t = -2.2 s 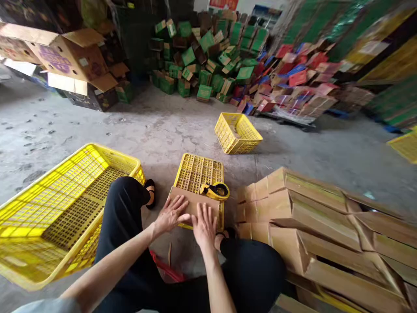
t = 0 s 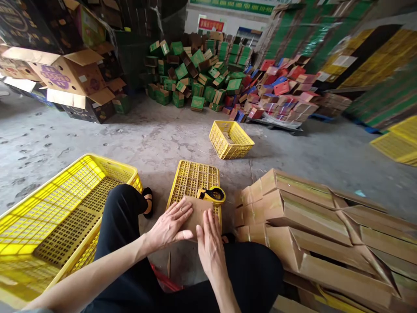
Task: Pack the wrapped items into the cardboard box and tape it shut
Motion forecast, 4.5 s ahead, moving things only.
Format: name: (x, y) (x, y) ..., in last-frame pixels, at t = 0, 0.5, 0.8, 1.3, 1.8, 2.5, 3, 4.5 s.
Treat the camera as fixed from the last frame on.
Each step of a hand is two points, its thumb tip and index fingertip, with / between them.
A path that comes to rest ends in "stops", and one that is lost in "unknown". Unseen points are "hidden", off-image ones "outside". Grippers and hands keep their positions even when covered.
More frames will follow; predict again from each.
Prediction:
small brown taped cardboard box: (196, 218) (196, 219) (196, 218) (197, 219) (197, 219) (196, 220) (197, 216) (187, 213)
left hand: (192, 237)/(194, 209) (196, 245)/(197, 210) (191, 234)/(193, 206) (198, 230)/(200, 204) (198, 246)/(201, 215) (194, 246)/(196, 219) (189, 227)/(185, 203) (174, 210)/(165, 199)
right hand: (198, 228)/(205, 210) (195, 242)/(197, 220) (200, 231)/(203, 211) (189, 251)/(194, 228) (199, 236)/(209, 217) (213, 228)/(211, 213) (215, 226)/(215, 210) (203, 221)/(210, 212)

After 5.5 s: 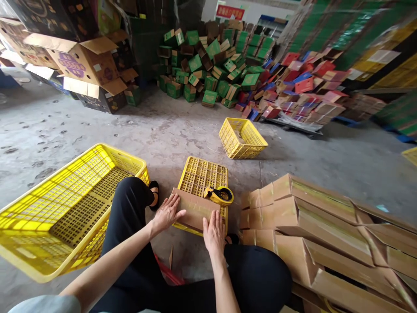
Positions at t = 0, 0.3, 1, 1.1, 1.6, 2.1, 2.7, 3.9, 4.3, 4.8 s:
left hand: (186, 212)/(183, 199) (200, 222)/(195, 205) (188, 231)/(189, 221) (188, 225)/(191, 216) (193, 210)/(196, 199) (189, 231)/(193, 223) (183, 210)/(183, 198) (186, 221)/(184, 207) (191, 216)/(184, 202) (182, 211)/(179, 199)
right hand: (204, 217)/(212, 210) (195, 220)/(199, 207) (192, 231)/(192, 220) (194, 225)/(192, 215) (199, 211)/(200, 200) (194, 233)/(190, 220) (203, 221)/(210, 211) (196, 223)/(203, 213) (192, 217)/(193, 205) (205, 216)/(209, 207)

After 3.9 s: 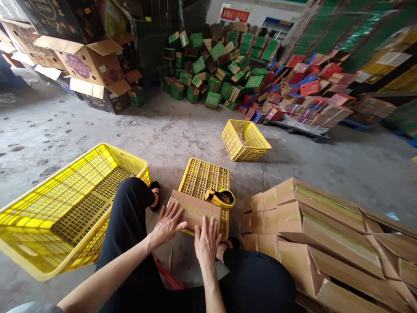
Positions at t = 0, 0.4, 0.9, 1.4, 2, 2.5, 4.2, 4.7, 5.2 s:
left hand: (186, 224)/(184, 209) (191, 219)/(185, 204) (182, 214)/(180, 201) (187, 213)/(183, 200) (191, 219)/(191, 208) (190, 217)/(190, 205) (177, 211)/(170, 197) (178, 219)/(171, 199) (173, 222)/(177, 204)
right hand: (196, 226)/(203, 216) (192, 220)/(193, 208) (205, 219)/(209, 210) (208, 223)/(217, 217) (193, 223)/(197, 211) (195, 220)/(199, 210) (220, 228)/(219, 224) (202, 234)/(218, 230) unknown

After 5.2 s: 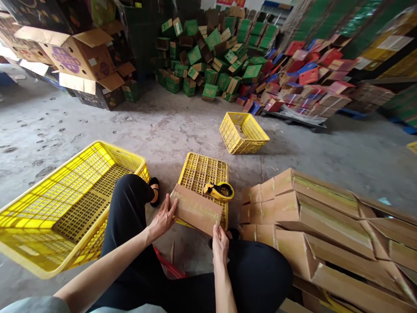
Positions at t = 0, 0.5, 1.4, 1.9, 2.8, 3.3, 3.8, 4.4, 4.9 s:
small brown taped cardboard box: (196, 210) (195, 210) (194, 209) (194, 207) (193, 209) (196, 210) (198, 199) (207, 206) (208, 207)
left hand: (174, 216)/(177, 199) (175, 217)/(177, 200) (190, 229)/(197, 210) (191, 226)/(194, 201) (198, 231)/(197, 210) (179, 201)/(173, 192) (200, 202)/(200, 181) (216, 231)/(221, 204) (208, 231)/(215, 203)

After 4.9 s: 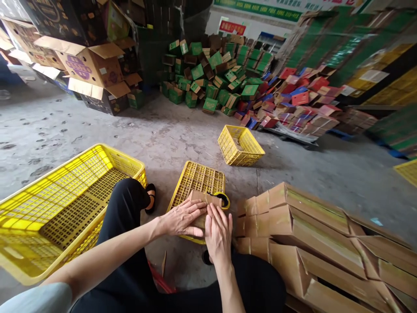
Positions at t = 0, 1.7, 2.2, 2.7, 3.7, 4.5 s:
small brown taped cardboard box: (203, 214) (200, 217) (201, 218) (189, 207) (185, 213) (184, 213)
left hand: (202, 238)/(210, 211) (203, 212)/(206, 194) (193, 208)/(192, 192) (185, 218)/(186, 208) (187, 214)/(187, 201) (188, 213)/(189, 200)
right hand: (208, 218)/(206, 204) (211, 196)/(205, 197) unknown

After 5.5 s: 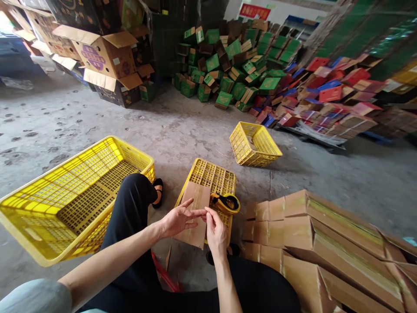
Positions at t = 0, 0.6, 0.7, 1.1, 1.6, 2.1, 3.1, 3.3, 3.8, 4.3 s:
left hand: (191, 215)/(194, 198) (194, 220)/(195, 199) (194, 223)/(195, 199) (192, 227)/(195, 200) (186, 224)/(194, 212) (195, 194)/(200, 186) (178, 233)/(189, 219) (177, 251)/(186, 224) (184, 249)/(190, 228) (194, 198)/(199, 190)
right hand: (208, 212)/(203, 208) (206, 213)/(201, 213) (206, 214)/(202, 214) (206, 215)/(204, 220) (196, 229)/(191, 217) (198, 207)/(195, 197) (191, 240)/(188, 223) (189, 252)/(187, 233) (190, 248)/(188, 230) (200, 200)/(197, 189)

